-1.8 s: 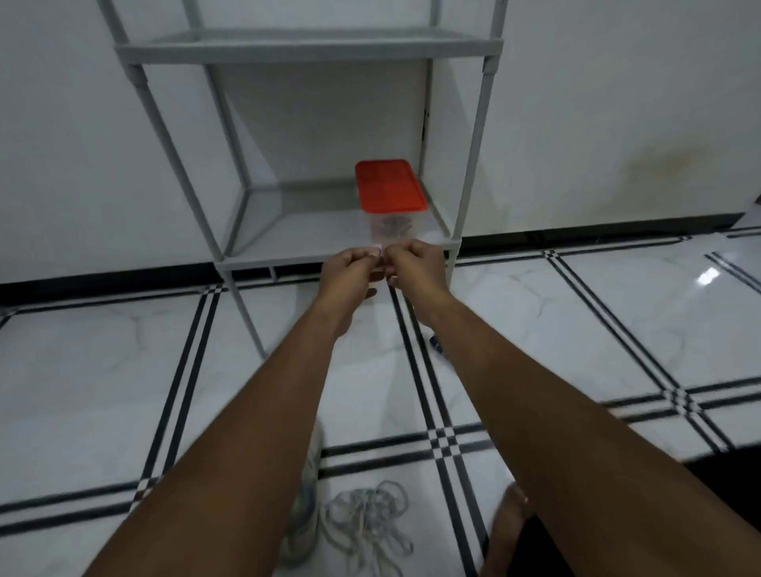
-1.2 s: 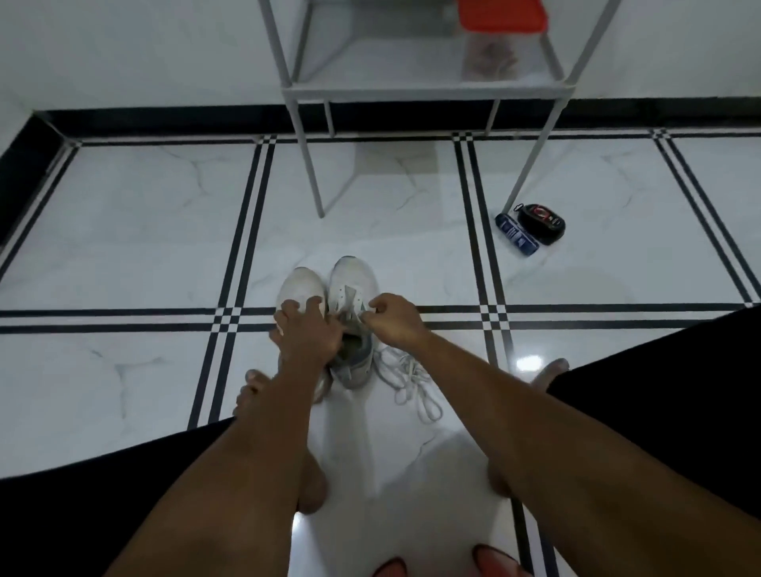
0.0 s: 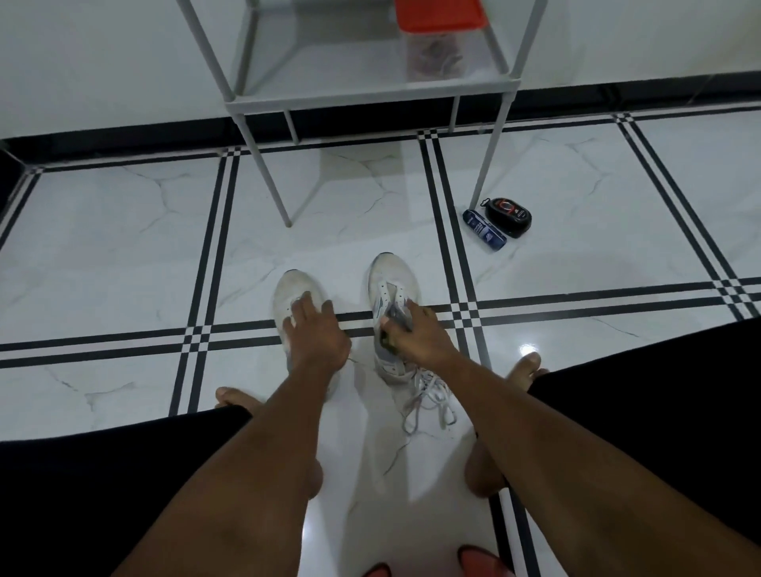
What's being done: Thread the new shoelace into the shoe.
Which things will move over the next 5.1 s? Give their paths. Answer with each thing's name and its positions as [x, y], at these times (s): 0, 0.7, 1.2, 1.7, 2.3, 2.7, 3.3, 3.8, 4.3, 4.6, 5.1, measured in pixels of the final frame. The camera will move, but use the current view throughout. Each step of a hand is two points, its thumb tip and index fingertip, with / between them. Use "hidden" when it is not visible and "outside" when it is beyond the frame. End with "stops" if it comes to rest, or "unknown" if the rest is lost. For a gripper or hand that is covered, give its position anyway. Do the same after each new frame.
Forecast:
white sneaker with green insole: [394, 316] [372, 313] [381, 311] stops
white sneaker with green insole: [302, 330] [312, 301] stops
white shoelace: [426, 397] [425, 388] [457, 299] [463, 305] [440, 252] [428, 263] [428, 260] [450, 250] [429, 228] [438, 231] [445, 225]
white shoelace: [430, 402] [431, 396] [459, 316] [464, 319] [445, 272] [446, 286] [448, 291] [443, 286] [440, 298] [462, 288] [462, 291]
left hand: [338, 326]/[331, 307] [371, 339]/[375, 308] [452, 295]/[448, 284] [454, 300]/[454, 301] [413, 195]/[420, 193] [413, 227]/[420, 236] [402, 230]/[400, 248] [418, 246]/[409, 258] [418, 166]/[409, 180] [388, 197]/[391, 199] [439, 171]/[447, 180]
right hand: [384, 316]/[403, 307] [439, 365]/[432, 358] [469, 293]/[468, 297] [465, 297]/[468, 299] [460, 271]/[469, 293] [441, 298]/[470, 259] [464, 229]/[464, 232] [469, 169]/[480, 183] [416, 272]/[420, 269] [444, 225]/[448, 236] [456, 170]/[431, 225]

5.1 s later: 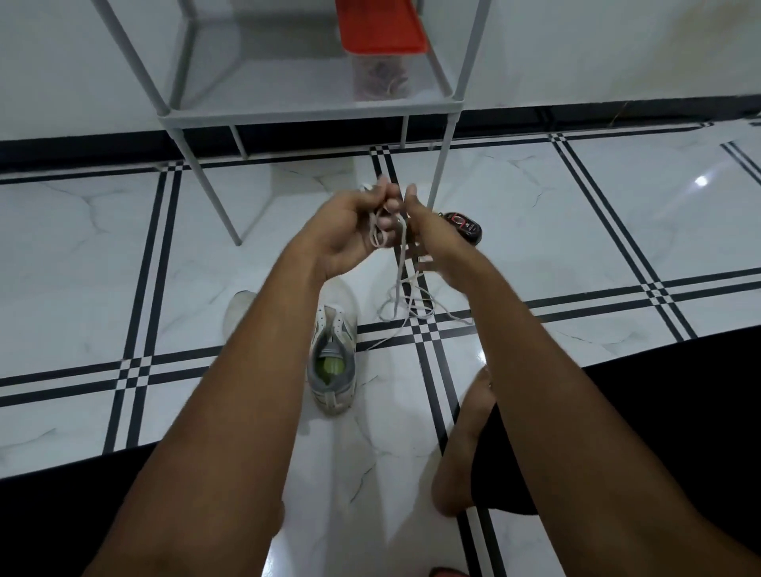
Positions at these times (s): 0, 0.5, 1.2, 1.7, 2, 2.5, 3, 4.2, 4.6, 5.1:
white sneaker with green insole: [333, 345] [333, 345] [333, 345] [333, 345] [309, 375] [303, 371] [316, 372] [326, 368] [336, 361] [344, 361]
white shoelace: [397, 244] [395, 240] [381, 304] [381, 346] [380, 365] [378, 375] [378, 377] [365, 343] [364, 338] [364, 334]
left hand: [389, 190]/[397, 198] [353, 247]/[346, 267] [355, 261]/[346, 273] [342, 300]/[332, 305] [345, 358]/[326, 349] [342, 353]/[337, 355] [345, 358]/[342, 344] [337, 342]/[339, 339] [336, 333]/[340, 336] [331, 323]/[327, 332]
right hand: [406, 189]/[384, 243] [407, 174]/[382, 183] [377, 275]/[382, 285] [362, 288]/[363, 298] [351, 324]/[357, 335] [349, 337]/[349, 342] [359, 335]/[354, 339] [349, 355]/[361, 365] [358, 352]/[363, 361] [368, 345]/[382, 357]

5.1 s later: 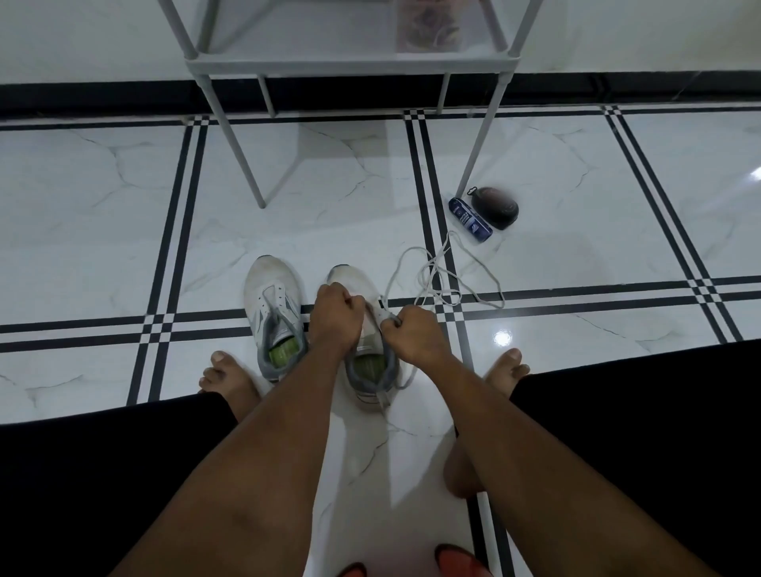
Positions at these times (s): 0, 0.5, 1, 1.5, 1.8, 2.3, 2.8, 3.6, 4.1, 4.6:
white shoelace: [386, 309] [368, 308] [370, 300] [363, 294] [360, 306] [356, 311] stops
left hand: [354, 296]/[348, 304] [312, 252]/[321, 269] [341, 283]/[340, 297] [362, 323]/[352, 306] [345, 317]/[348, 327] [339, 322]/[348, 313] [345, 325]/[357, 327] [342, 328]/[354, 320] [345, 326]/[353, 326] [341, 314]/[344, 304]
right hand: [390, 321]/[405, 334] [383, 326]/[399, 336] [374, 271]/[368, 282] [360, 256]/[354, 265] [367, 301]/[365, 310] [365, 311]/[366, 322] [369, 315]/[371, 322] [367, 316]/[368, 320] [372, 324]/[367, 329] [355, 338]/[382, 320]

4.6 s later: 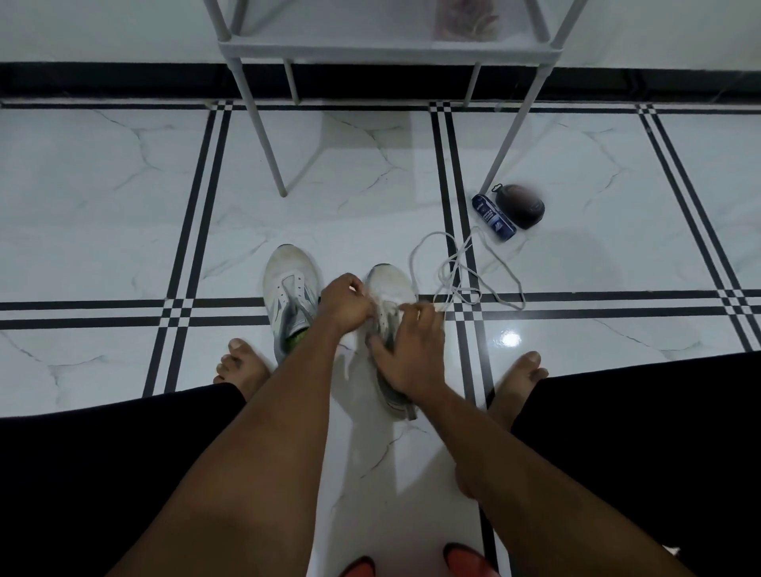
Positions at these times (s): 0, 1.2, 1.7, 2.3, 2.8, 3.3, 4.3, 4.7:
white shoelace: [377, 306] [391, 313] [387, 311] [381, 311] [343, 281] [365, 299] [355, 293] [388, 305]
left hand: [362, 307]/[365, 297] [381, 311]/[368, 313] [359, 296]/[362, 303] [377, 304]/[363, 299] [327, 250]/[322, 254] [352, 290]/[351, 280] [386, 309]/[363, 316] [387, 316]/[364, 316]
right hand: [376, 332]/[403, 315] [370, 346]/[389, 337] [373, 343]/[393, 336] [373, 341]/[393, 335] [374, 342]/[395, 335] [373, 340]/[394, 334] [404, 304]/[402, 316] [420, 303]/[412, 307]

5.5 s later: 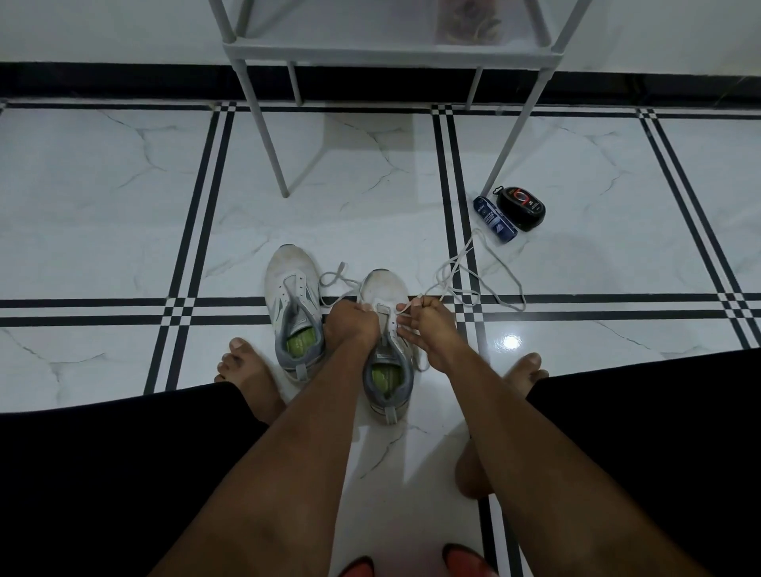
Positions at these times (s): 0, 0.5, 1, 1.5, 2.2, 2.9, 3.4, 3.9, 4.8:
white sneaker with green insole: [386, 344] [389, 343] [415, 391] stops
white shoelace: [385, 307] [389, 307] [403, 285] [416, 198] [427, 61] [450, 60] [459, 56] [456, 63] [416, 287]
left hand: [366, 307]/[366, 316] [366, 295]/[372, 304] [376, 232]/[392, 246] [392, 47]/[425, 66] outside outside outside outside [365, 271]/[353, 259]
right hand: [412, 303]/[408, 306] [406, 292]/[399, 304] [408, 225]/[395, 239] [448, 70]/[426, 89] outside outside outside outside [421, 273]/[417, 279]

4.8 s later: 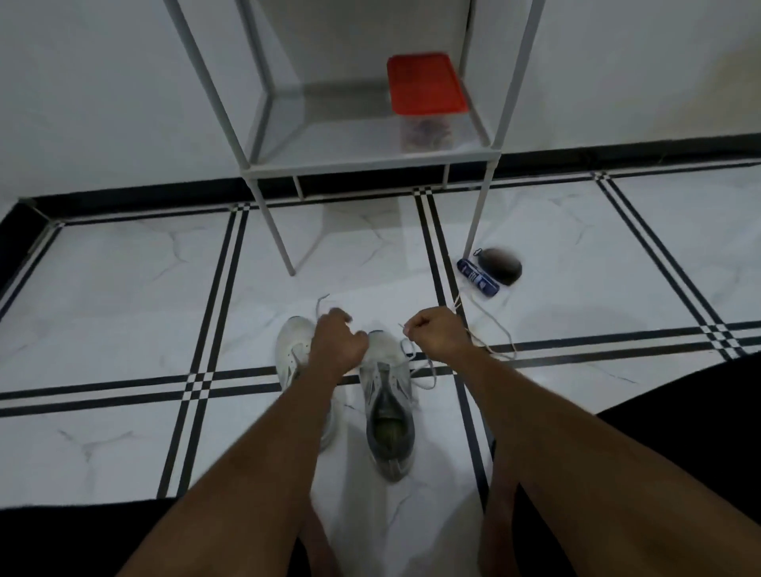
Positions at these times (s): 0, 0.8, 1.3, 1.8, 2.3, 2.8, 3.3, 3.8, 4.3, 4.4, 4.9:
white shoelace: [405, 346] [370, 375] [375, 372] [376, 366] [373, 366] [372, 368] [372, 365] [351, 355] [353, 339] [355, 340] [367, 353]
left hand: [360, 336]/[350, 327] [366, 379]/[363, 393] [367, 378]/[368, 390] [362, 385]/[356, 387] [365, 373]/[347, 385] [362, 374]/[361, 375] [368, 370]/[367, 382] [350, 338]/[353, 328] [340, 359]/[343, 336] [350, 349]/[352, 335] [362, 365]/[372, 352]
right hand: [409, 334]/[405, 339] [382, 379]/[385, 389] [373, 392]/[394, 368] [370, 406]/[396, 399] [370, 405]/[397, 394] [371, 405]/[397, 392] [374, 403]/[400, 393] [375, 403]/[402, 392] [372, 402]/[403, 386] [371, 402]/[404, 385] [377, 392]/[404, 386]

